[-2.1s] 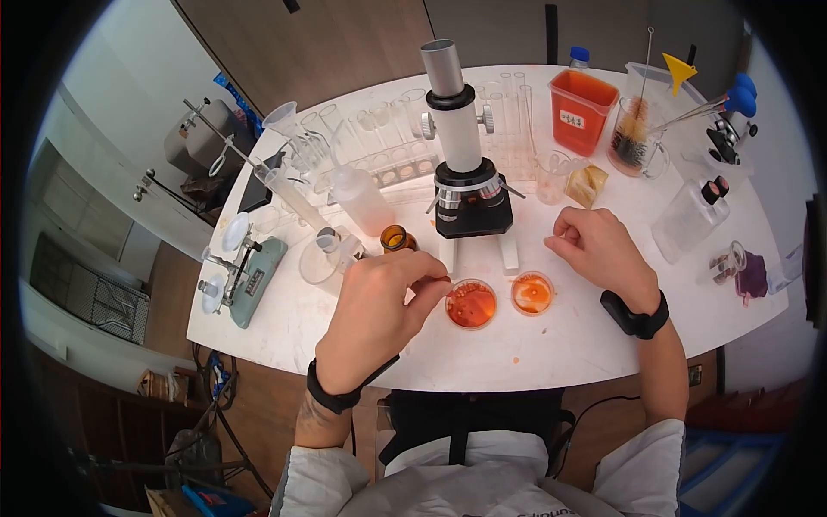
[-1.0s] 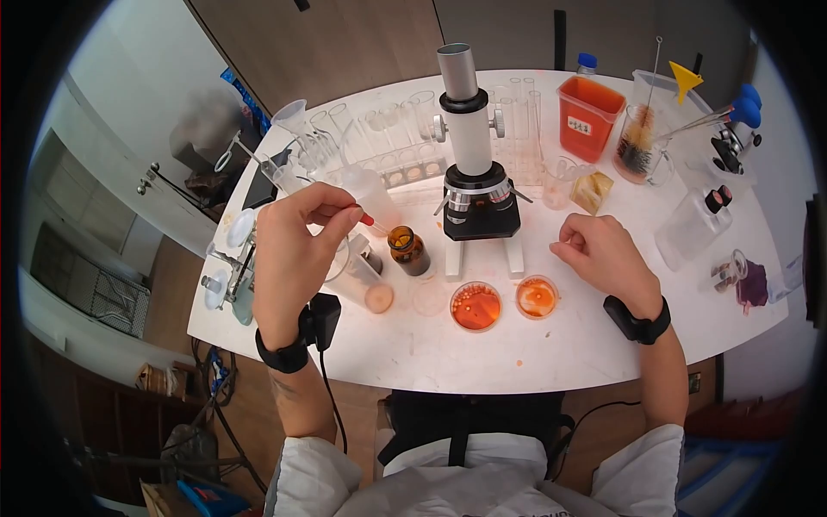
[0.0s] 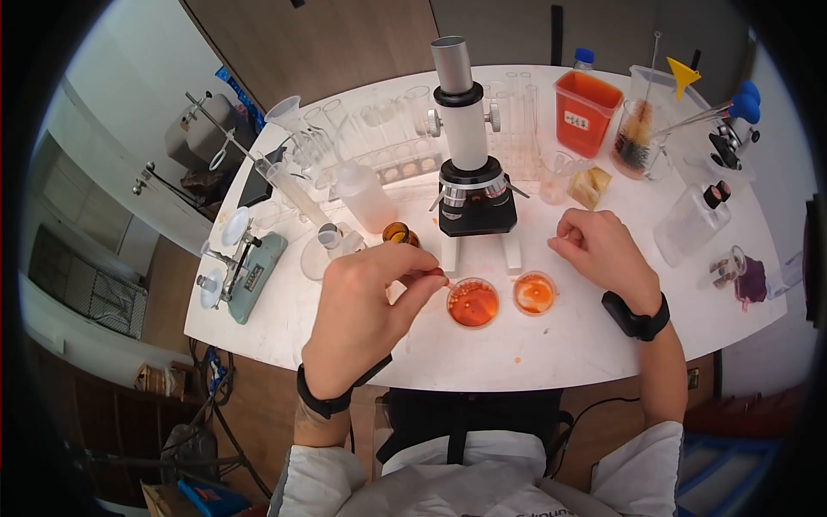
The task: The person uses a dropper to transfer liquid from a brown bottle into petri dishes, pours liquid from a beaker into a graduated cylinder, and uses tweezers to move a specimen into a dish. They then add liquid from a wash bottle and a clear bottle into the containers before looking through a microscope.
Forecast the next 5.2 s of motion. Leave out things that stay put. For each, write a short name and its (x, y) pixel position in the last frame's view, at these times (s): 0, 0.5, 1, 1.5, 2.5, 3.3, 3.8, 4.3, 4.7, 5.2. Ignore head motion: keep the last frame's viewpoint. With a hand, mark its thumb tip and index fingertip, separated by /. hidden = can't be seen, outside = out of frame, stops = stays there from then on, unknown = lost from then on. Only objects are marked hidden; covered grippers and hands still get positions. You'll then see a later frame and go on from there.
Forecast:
glass dropper with red rubber bulb: (443, 275) (468, 280) (466, 279) (380, 236) (368, 214) (468, 280) (461, 275) (373, 223) (362, 220) (361, 211)
left hand: (435, 279)/(429, 267) (462, 283)/(458, 276) (463, 285)/(457, 275) (357, 231)/(352, 216) (350, 213)/(343, 205) (463, 283)/(458, 276) (455, 281)/(450, 269) (351, 220)/(344, 210) (338, 208)/(334, 203) (341, 211)/(335, 204)

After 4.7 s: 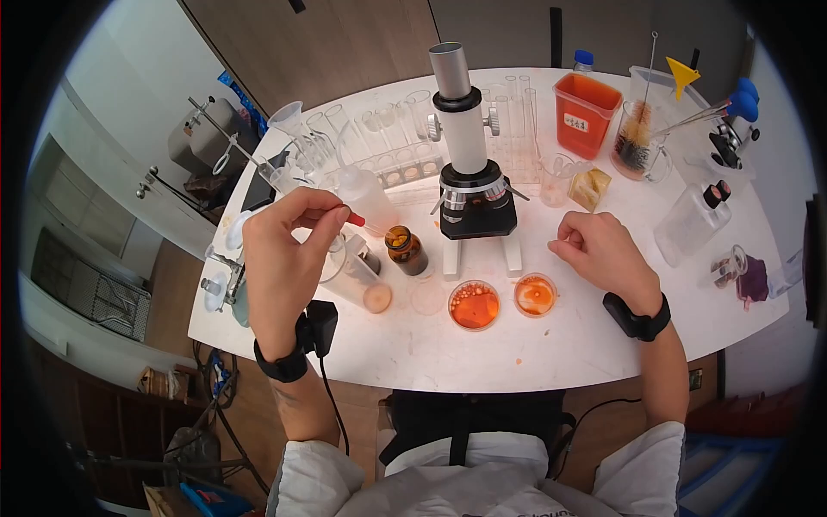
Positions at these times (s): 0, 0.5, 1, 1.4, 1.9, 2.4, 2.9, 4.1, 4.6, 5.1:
glass dropper with red rubber bulb: (364, 224) (363, 215) (457, 293) (457, 289) (454, 290) (365, 221) (368, 225) (466, 281) (428, 266) (366, 223)
left hand: (341, 213)/(336, 207) (343, 215)/(337, 208) (451, 301)/(445, 288) (449, 293)/(444, 287) (449, 298)/(444, 285) (343, 216)/(338, 205) (345, 215)/(340, 211) (460, 284)/(455, 277) (411, 264)/(406, 249) (343, 215)/(339, 209)

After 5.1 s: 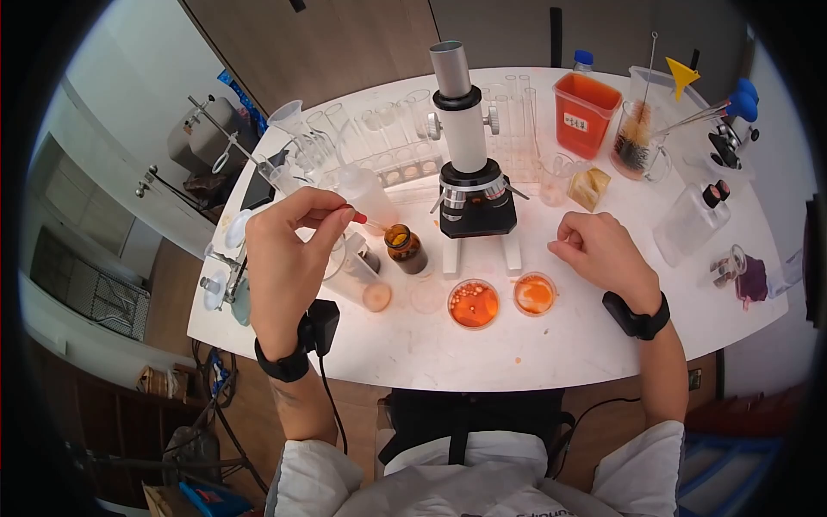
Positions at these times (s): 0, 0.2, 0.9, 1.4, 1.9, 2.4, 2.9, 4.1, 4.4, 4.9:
glass dropper with red rubber bulb: (366, 221) (369, 224) (455, 286) (469, 284) (465, 281) (382, 234) (372, 228) (454, 287) (450, 285) (386, 245)
left hand: (343, 213)/(340, 207) (345, 214)/(342, 210) (445, 291)/(442, 277) (463, 289)/(457, 280) (458, 286)/(454, 273) (362, 235)/(355, 221) (349, 217)/(346, 213) (446, 291)/(444, 284) (444, 291)/(440, 282) (363, 241)/(356, 227)

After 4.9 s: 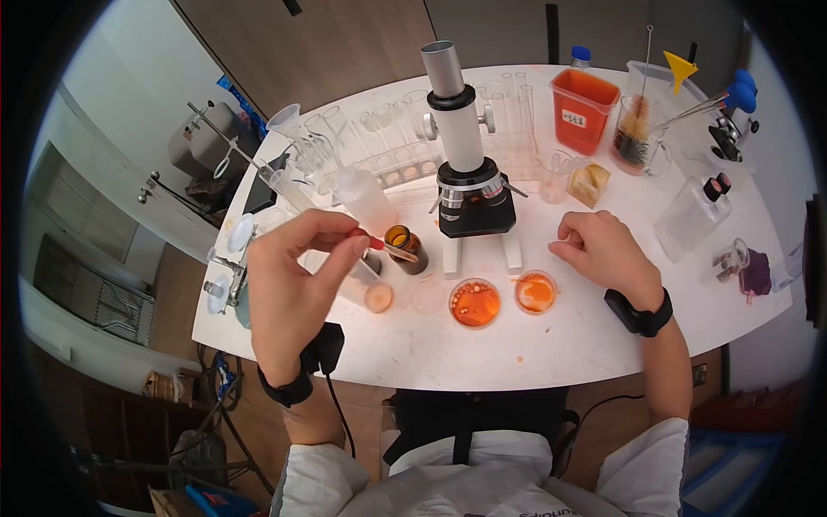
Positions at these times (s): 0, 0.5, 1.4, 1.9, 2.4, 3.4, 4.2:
glass dropper with red rubber bulb: (384, 246) (367, 223) (464, 283) (462, 280) (443, 281) (369, 222) (461, 280)
left hand: (360, 242)/(354, 229) (344, 211)/(341, 208) (458, 290)/(452, 278) (456, 284)/(452, 276) (425, 277)/(419, 263) (348, 211)/(345, 206) (457, 285)/(452, 276)

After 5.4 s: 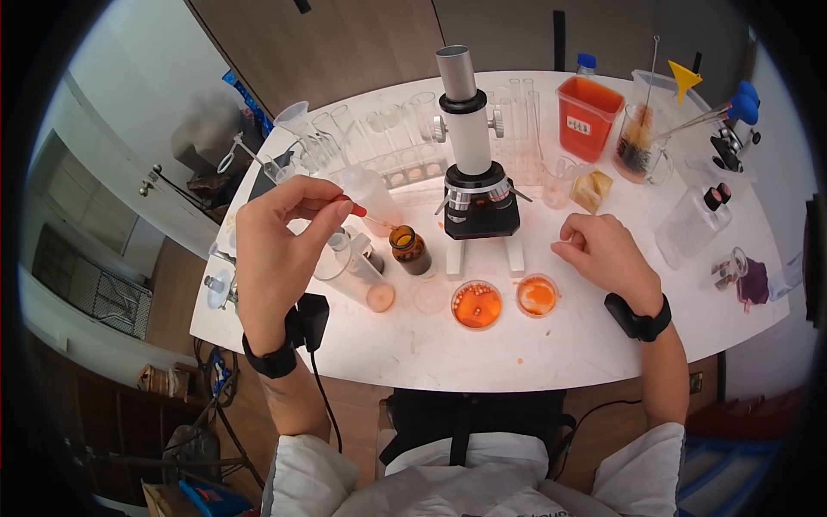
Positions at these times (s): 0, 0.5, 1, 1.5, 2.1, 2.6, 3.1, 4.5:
glass dropper with red rubber bulb: (366, 213) (379, 221) (378, 222) (468, 305) (462, 291) (382, 234) (377, 226) (466, 282)
left hand: (343, 208)/(338, 199) (358, 210)/(353, 206) (361, 224)/(356, 214) (460, 311)/(455, 300) (455, 297)/(451, 287) (361, 234)/(356, 222) (354, 218)/(353, 212) (460, 286)/(455, 278)

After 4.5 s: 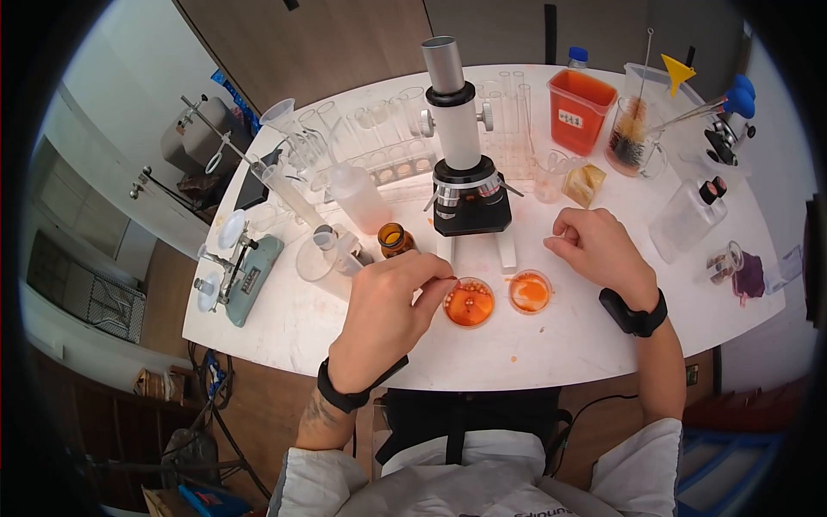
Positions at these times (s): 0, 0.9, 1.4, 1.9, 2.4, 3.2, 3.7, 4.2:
glass dropper with red rubber bulb: (456, 280) (355, 222) (362, 226) (417, 271) (446, 284) (430, 281) (355, 222) (362, 222)
left hand: (450, 284)/(445, 276) (336, 223)/(330, 212) (338, 219)/(335, 213) (398, 271)/(391, 256) (440, 292)/(435, 284) (416, 277)/(410, 264) (333, 216)/(328, 211) (338, 214)/(335, 209)

